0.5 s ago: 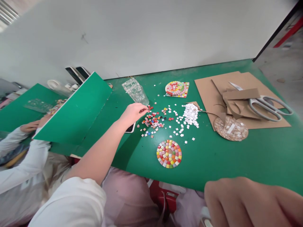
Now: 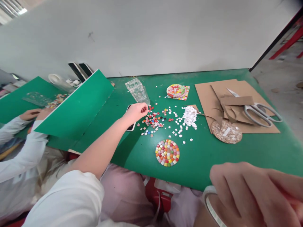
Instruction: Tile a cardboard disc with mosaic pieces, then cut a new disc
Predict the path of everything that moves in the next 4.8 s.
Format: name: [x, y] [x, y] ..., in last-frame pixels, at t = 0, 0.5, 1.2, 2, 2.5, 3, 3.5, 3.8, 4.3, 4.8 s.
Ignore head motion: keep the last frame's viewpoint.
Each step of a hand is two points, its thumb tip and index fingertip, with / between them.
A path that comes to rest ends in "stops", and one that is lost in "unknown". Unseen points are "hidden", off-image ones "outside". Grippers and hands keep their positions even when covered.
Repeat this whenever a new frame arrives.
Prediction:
white tape roll: hidden [218, 200] [161, 148] [150, 136] [152, 138] [143, 147] [145, 148] [147, 147] [151, 143] [165, 143]
small square mosaic tile: hidden [147, 108] [127, 111] [149, 121] [137, 118] [148, 132] [148, 134] [148, 135] [150, 131] hidden
left hand: [148, 111]/[147, 112] [147, 111]/[148, 110] [126, 112]/[127, 108] [147, 125]/[149, 121] [135, 121]/[136, 117] [146, 133]/[145, 127] [146, 137]/[146, 131] [148, 139]/[149, 133] [148, 134]/[150, 126] [150, 132]/[155, 132]

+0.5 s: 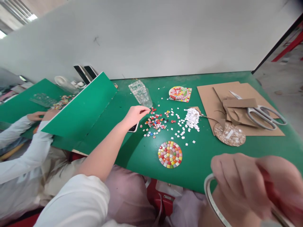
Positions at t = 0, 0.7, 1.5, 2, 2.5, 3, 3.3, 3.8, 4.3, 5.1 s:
white tape roll: [223, 202] [165, 149] [155, 137] [157, 139] [148, 148] [151, 148] [152, 148] [155, 144] [169, 144] [193, 143]
small square mosaic tile: [150, 110] [132, 113] [152, 123] [141, 120] [151, 133] [151, 136] [152, 136] [153, 133] hidden hidden
left hand: [149, 112]/[151, 112] [130, 113]/[131, 110] [151, 126]/[152, 123] [139, 122]/[139, 118] [150, 134]/[149, 128] [150, 139]/[150, 132] [151, 140]/[153, 134] [151, 136]/[154, 128] [153, 133]/[158, 134] [139, 117]/[143, 121]

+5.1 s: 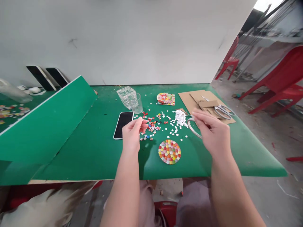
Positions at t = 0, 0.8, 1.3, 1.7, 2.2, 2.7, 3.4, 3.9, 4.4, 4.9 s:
white tape roll: [197, 128] [214, 147] [218, 147] stops
small square mosaic tile: hidden [163, 123] [179, 131] [181, 133] [181, 133] [182, 133] [182, 133] [182, 132] [172, 135] [175, 145]
left hand: [142, 117]/[145, 121] [164, 125]/[165, 121] [179, 134]/[181, 129] [181, 137]/[183, 132] [182, 137]/[184, 132] [180, 137]/[184, 132] [181, 137]/[185, 133] [182, 136]/[182, 131] [172, 137]/[173, 134] [173, 147]/[176, 145]
right hand: [196, 119]/[191, 113] [209, 135]/[205, 129] [184, 135]/[180, 135] [184, 135]/[181, 136] [184, 135]/[181, 136] [183, 134]/[181, 135] [183, 136]/[182, 137] [187, 132]/[186, 134] [190, 133]/[184, 131] [183, 138]/[179, 135]

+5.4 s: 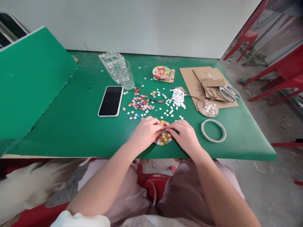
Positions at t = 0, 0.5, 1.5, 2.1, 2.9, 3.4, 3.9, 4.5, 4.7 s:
left hand: [164, 130]/[166, 129] [161, 129]/[165, 127] [163, 130]/[164, 130] [156, 131]/[163, 132] [155, 130]/[161, 132] [154, 130]/[161, 130] [156, 139]/[163, 131] [160, 142]/[165, 133] [159, 139]/[164, 132]
right hand: [168, 128]/[166, 129] [168, 129]/[166, 129] [168, 129]/[164, 129] [170, 132]/[163, 132] [167, 129]/[164, 131] [168, 129]/[163, 129] [169, 135]/[162, 131] [171, 136]/[161, 132] [173, 134]/[162, 131]

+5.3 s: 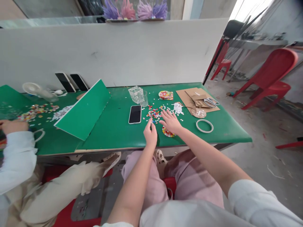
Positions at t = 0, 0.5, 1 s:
left hand: [152, 124]/[152, 118] [150, 125]/[148, 116] [185, 131]/[179, 120]
right hand: [160, 122]/[161, 113] [164, 119]/[164, 111] [190, 123]/[188, 117]

